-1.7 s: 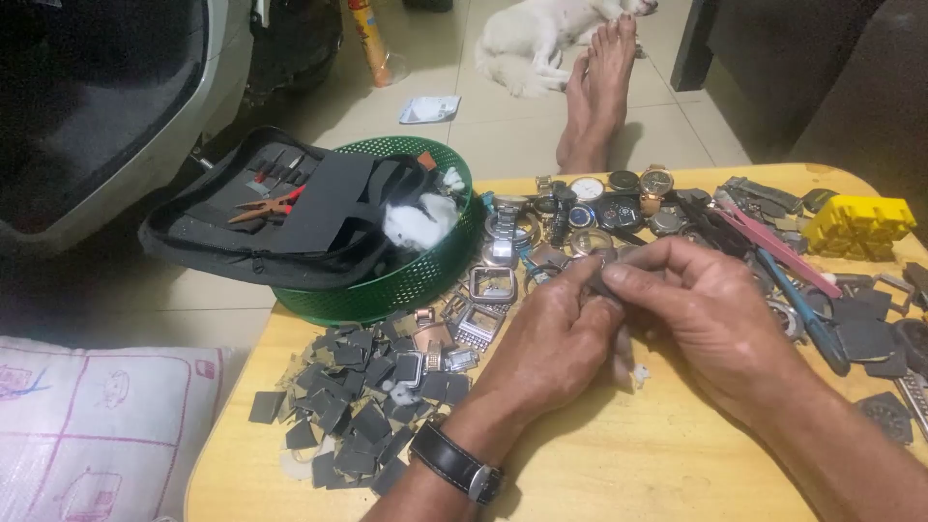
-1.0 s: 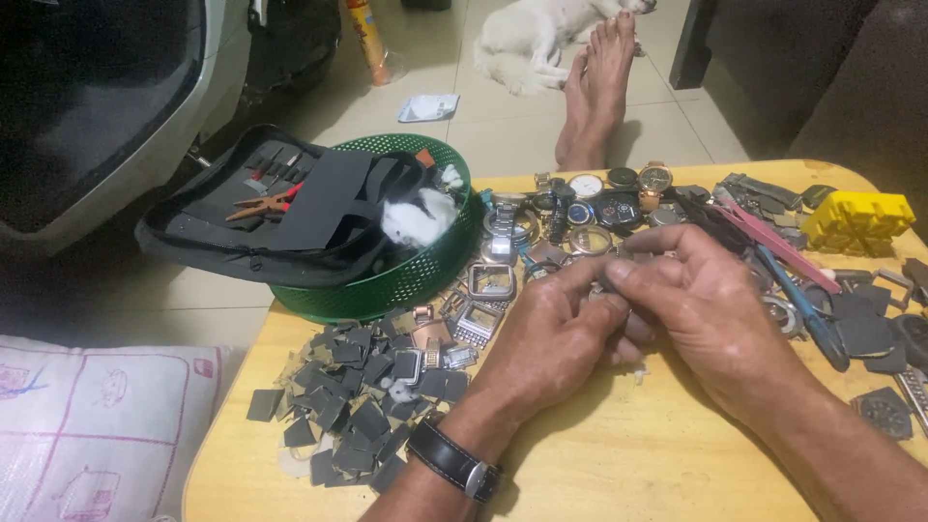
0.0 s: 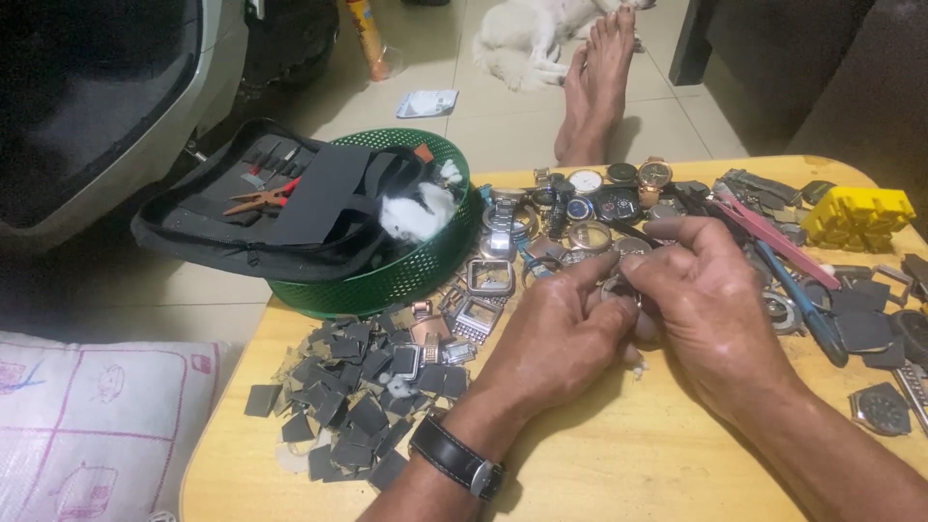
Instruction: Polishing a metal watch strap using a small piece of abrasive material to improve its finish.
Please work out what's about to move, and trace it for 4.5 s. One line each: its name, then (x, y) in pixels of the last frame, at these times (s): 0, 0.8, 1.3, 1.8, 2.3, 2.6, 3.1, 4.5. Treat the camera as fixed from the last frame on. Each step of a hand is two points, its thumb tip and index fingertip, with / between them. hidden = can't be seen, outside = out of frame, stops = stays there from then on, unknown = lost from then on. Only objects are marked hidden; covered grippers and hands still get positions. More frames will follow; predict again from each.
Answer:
silver watch case with metal link strap: (624, 289) (636, 299) (637, 302) (641, 286) (622, 286) (614, 284) (618, 288) (630, 295)
small dark sandpaper piece: hidden hidden (646, 264) (637, 253) (635, 257) (641, 252) (622, 271) hidden
left hand: (621, 313)/(619, 261) (624, 322)/(650, 279) (627, 325)/(651, 336) (640, 298)/(643, 317) (621, 290)/(635, 295) (611, 284)/(623, 281) (619, 296)/(630, 268) (635, 314)/(637, 275)
right hand: (638, 265)/(649, 226) (648, 258)/(662, 227) (658, 260)/(672, 216) (663, 242)/(654, 227) (660, 250)/(647, 235) (667, 244)/(654, 245) (638, 264)/(630, 250) (641, 262)/(650, 236)

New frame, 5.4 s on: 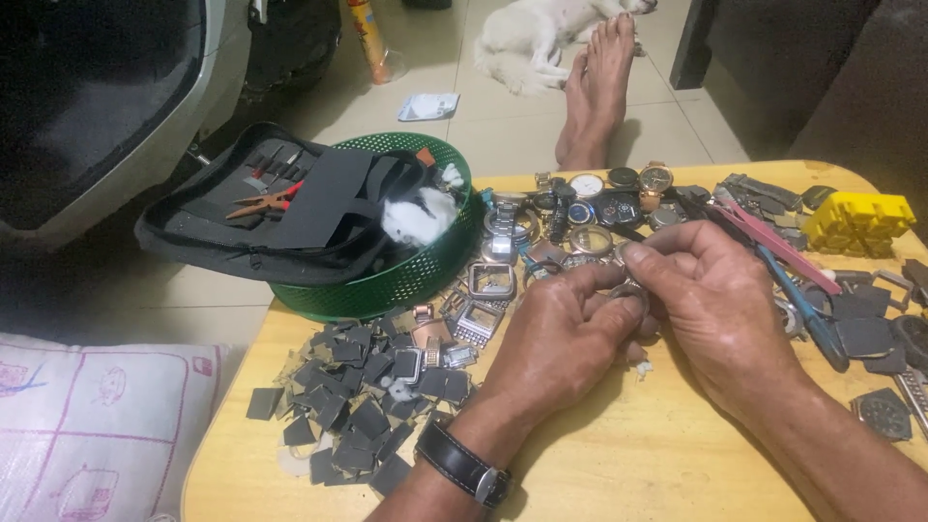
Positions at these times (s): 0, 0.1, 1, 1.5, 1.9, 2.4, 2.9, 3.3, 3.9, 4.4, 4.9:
small dark sandpaper piece: hidden hidden hidden hidden hidden hidden (657, 250) (647, 256) (612, 263) hidden hidden
left hand: (632, 313)/(632, 276) (627, 310)/(628, 282) (631, 308)/(621, 305) (627, 311)/(640, 288) (630, 316)/(643, 302) (635, 321)/(648, 305) (638, 319)/(654, 298) (630, 312)/(646, 293) (621, 301)/(631, 269) (630, 307)/(619, 261) (623, 303)/(604, 258)
right hand: (640, 259)/(641, 246) (634, 270)/(630, 248) (635, 268)/(652, 218) (642, 261)/(646, 225) (644, 262)/(647, 236) (648, 262)/(657, 229) (669, 244)/(667, 226) (661, 249)/(652, 239) (634, 258)/(633, 242) (639, 262)/(647, 241) (641, 271)/(638, 238)

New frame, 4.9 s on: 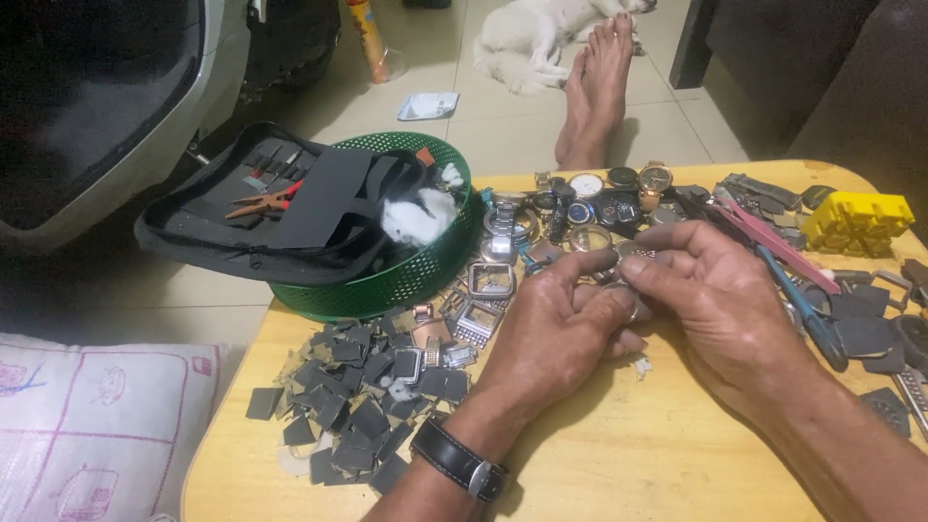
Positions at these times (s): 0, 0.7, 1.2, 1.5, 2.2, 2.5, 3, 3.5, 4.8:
silver watch case with metal link strap: (625, 293) (637, 301) (639, 306) (636, 288) (623, 295) (629, 295) (622, 296) (632, 295) (637, 312)
left hand: (624, 302)/(604, 257) (637, 317)/(647, 313) (639, 320)/(650, 313) (632, 305)/(642, 289) (627, 300)/(640, 268) (627, 312)/(642, 274) (621, 312)/(640, 279) (627, 306)/(635, 273) (630, 320)/(646, 322)
right hand: (642, 270)/(639, 237) (655, 257)/(664, 224) (667, 249)/(657, 234) (671, 241)/(662, 231) (637, 259)/(630, 246) (644, 256)/(646, 244) (634, 267)/(644, 231) (645, 253)/(649, 232) (661, 254)/(666, 227)

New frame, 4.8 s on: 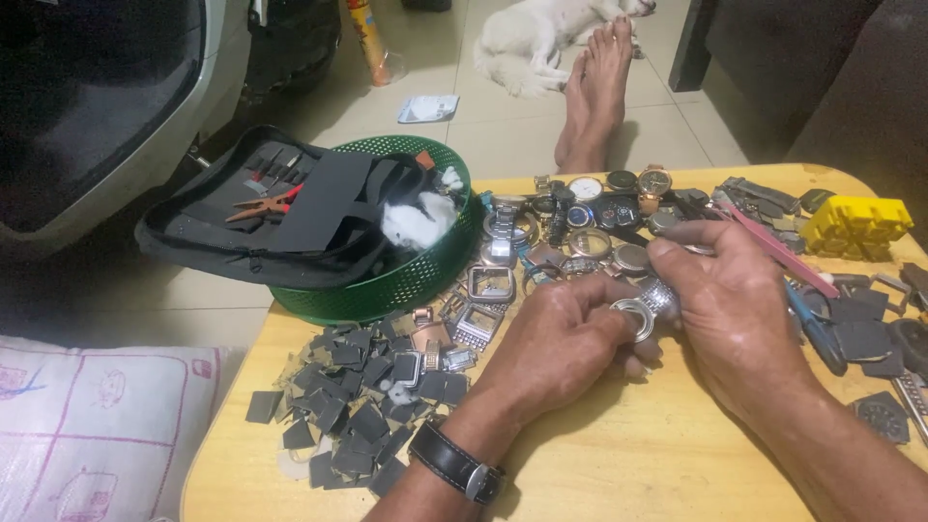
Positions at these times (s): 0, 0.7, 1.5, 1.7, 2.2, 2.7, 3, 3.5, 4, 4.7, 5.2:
silver watch case with metal link strap: (638, 313) (631, 301) (619, 294) (617, 293) (616, 293) (621, 296) (629, 300) (628, 300) (633, 299) (621, 297) (629, 295)
small dark sandpaper piece: hidden hidden hidden (643, 264) (664, 245) (621, 277) (624, 274) (629, 268) (634, 261) (634, 280) (644, 263)
left hand: (631, 321)/(647, 323) (611, 314)/(636, 311) (615, 301)/(633, 293) (612, 298)/(632, 289) (610, 300)/(628, 288) (613, 298)/(626, 263) (625, 300)/(643, 275) (618, 311)/(625, 274) (625, 308)/(632, 266) (613, 305)/(628, 266) (617, 302)/(632, 270)
right hand: (662, 255)/(667, 228) (669, 254)/(689, 223) (654, 258)/(666, 225) (670, 255)/(679, 226) (689, 237)/(678, 219) (644, 273)/(640, 234) (645, 266)/(647, 239) (643, 272)/(653, 228) (666, 256)/(645, 233) (652, 269)/(643, 226) (663, 258)/(666, 222)

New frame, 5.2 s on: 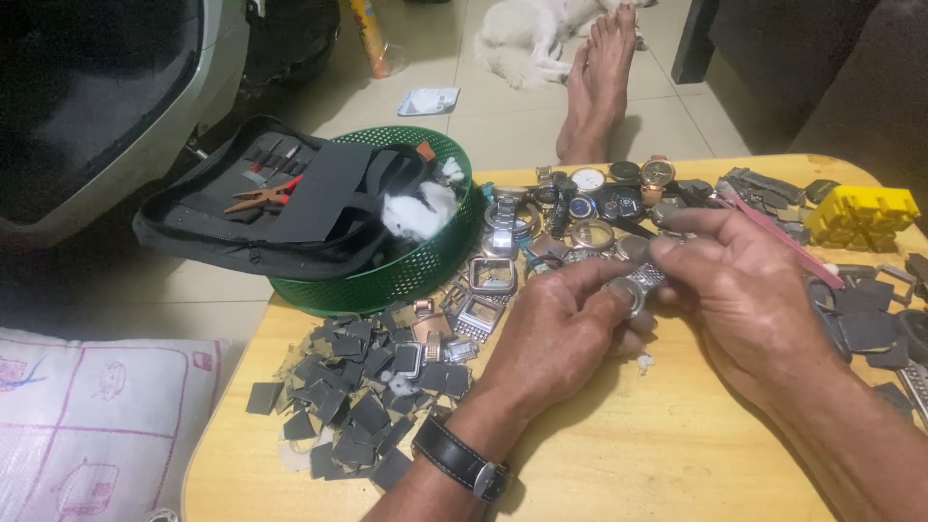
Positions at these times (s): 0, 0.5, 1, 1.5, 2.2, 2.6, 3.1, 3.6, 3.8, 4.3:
silver watch case with metal link strap: (631, 290) (620, 286) (620, 286) (628, 285) (615, 268) (617, 271) (627, 284) (633, 280) (628, 288) (626, 267)
small dark sandpaper piece: (647, 258) (666, 235) (647, 255) (628, 275) hidden hidden hidden hidden hidden hidden
left hand: (619, 297)/(634, 265) (613, 292)/(636, 275) (616, 286)/(633, 258) (629, 305)/(610, 254) (600, 278)/(602, 256) (610, 279)/(607, 257) (624, 301)/(631, 279) (623, 296)/(633, 279) (623, 304)/(633, 275) (611, 297)/(615, 263)
right hand: (666, 253)/(669, 217) (681, 232)/(678, 235) (643, 263)/(644, 246) (652, 267)/(647, 227) (639, 281)/(628, 242) (641, 272)/(633, 241) (642, 263)/(641, 247) (643, 259)/(637, 247) (636, 273)/(629, 235) (648, 276)/(633, 230)

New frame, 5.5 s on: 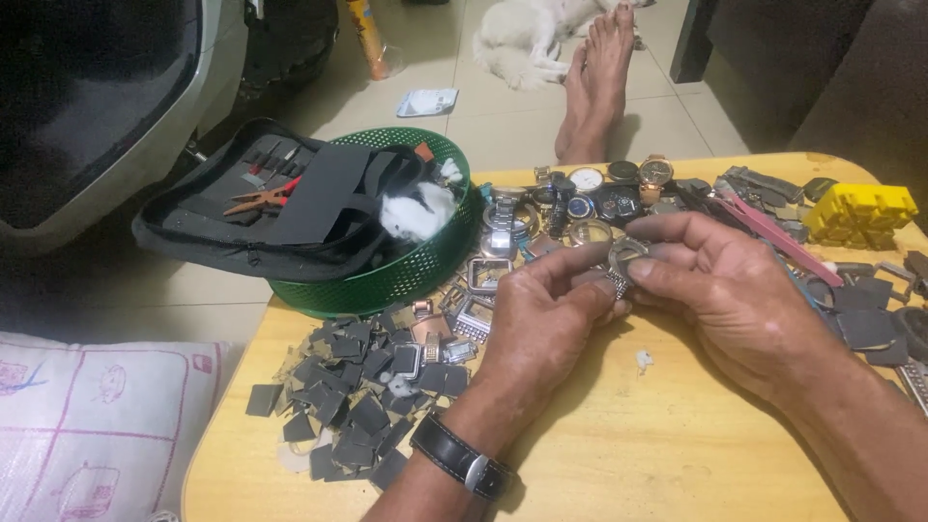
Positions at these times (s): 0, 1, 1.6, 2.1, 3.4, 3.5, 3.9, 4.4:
left hand: (608, 298)/(607, 256) (605, 284)/(611, 263) (615, 285)/(625, 276) (606, 284)/(624, 277) (588, 274)/(596, 249) (590, 274)/(602, 253) (600, 286)/(604, 256) (608, 272)/(600, 242)
right hand: (645, 275)/(632, 230) (660, 259)/(651, 239) (651, 263)/(639, 253) (653, 264)/(640, 230) (642, 275)/(635, 232) (647, 265)/(654, 216) (631, 274)/(625, 254) (642, 265)/(633, 249)

